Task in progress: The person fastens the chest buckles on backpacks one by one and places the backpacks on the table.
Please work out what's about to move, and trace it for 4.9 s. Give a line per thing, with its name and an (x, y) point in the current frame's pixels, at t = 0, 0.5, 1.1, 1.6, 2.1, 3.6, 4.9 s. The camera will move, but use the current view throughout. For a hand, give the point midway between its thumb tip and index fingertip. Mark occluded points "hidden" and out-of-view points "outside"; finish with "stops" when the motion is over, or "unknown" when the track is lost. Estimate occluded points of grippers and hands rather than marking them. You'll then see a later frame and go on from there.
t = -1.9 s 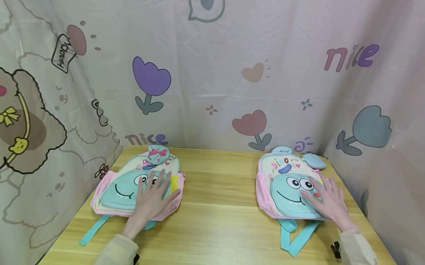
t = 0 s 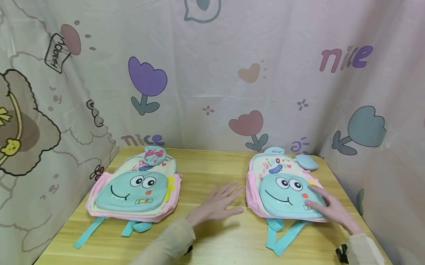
pink and teal dinosaur backpack: (284, 185) (275, 186) (268, 188) (263, 189) (260, 190) (262, 186) (278, 173)
left hand: (240, 200) (244, 202) (238, 205) (237, 202) (234, 203) (240, 200) (259, 189)
right hand: (306, 196) (298, 198) (291, 201) (289, 201) (292, 202) (295, 187) (293, 153)

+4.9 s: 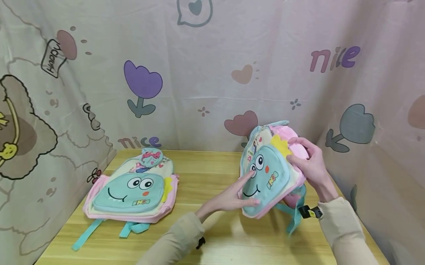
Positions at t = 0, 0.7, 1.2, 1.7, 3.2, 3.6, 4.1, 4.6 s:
pink and teal dinosaur backpack: (271, 171) (263, 171) (257, 172) (250, 171) (230, 173) (227, 174) (227, 177) (235, 181)
left hand: (254, 187) (248, 174) (244, 161) (239, 154) (217, 148) (208, 150) (202, 159) (204, 166)
right hand: (285, 150) (270, 145) (263, 146) (253, 150) (234, 175) (235, 182) (243, 186) (254, 190)

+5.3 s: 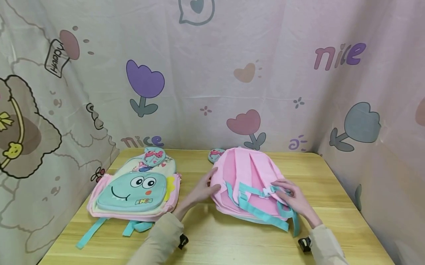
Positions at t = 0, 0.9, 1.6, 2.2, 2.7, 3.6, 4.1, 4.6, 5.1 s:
left hand: (214, 178) (224, 184) (254, 195) (256, 190) (251, 183) (249, 191) (250, 193) stops

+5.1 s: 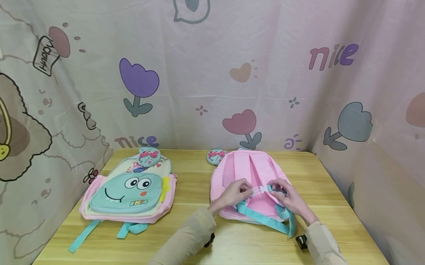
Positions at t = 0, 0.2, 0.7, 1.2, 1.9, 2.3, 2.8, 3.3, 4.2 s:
left hand: (250, 193) (250, 193) (253, 193) (254, 194) (254, 194) (253, 195) (250, 195) (246, 191) (214, 183)
right hand: (266, 191) (265, 192) (262, 193) (260, 195) (259, 195) (260, 196) (261, 197) (261, 189) (227, 175)

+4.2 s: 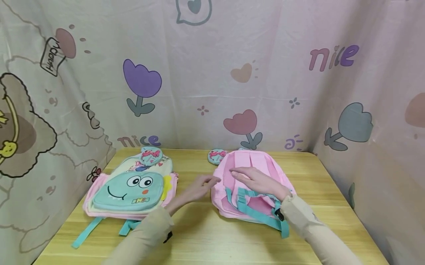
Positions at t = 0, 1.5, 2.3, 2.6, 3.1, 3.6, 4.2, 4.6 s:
pink and teal dinosaur backpack: (133, 186) (133, 186) (134, 186) (137, 186) (148, 185) (157, 185) (161, 183) (164, 181)
left hand: (215, 182) (122, 187) (113, 197) (114, 196) (122, 197) (128, 195) (133, 191) (142, 185)
right hand: (227, 174) (170, 195) (163, 202) (164, 200) (174, 197) (182, 194) (185, 187) (187, 179)

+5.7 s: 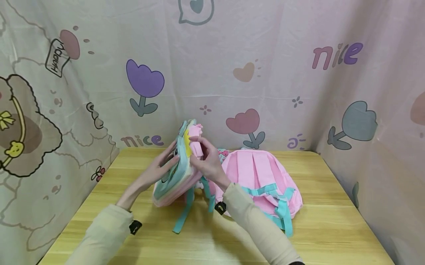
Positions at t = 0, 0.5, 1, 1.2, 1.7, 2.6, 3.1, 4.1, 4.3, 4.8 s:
pink and teal dinosaur backpack: (182, 164) (182, 162) (174, 163) (172, 164) (167, 165) (157, 167) (151, 168) (147, 170) (148, 171) (154, 175)
left hand: (171, 149) (165, 141) (158, 138) (155, 136) (151, 135) (141, 142) (134, 148) (116, 157) (116, 160) (117, 168)
right hand: (185, 149) (176, 141) (165, 146) (162, 148) (158, 153) (152, 163) (152, 175) (170, 184) (176, 186) (184, 185)

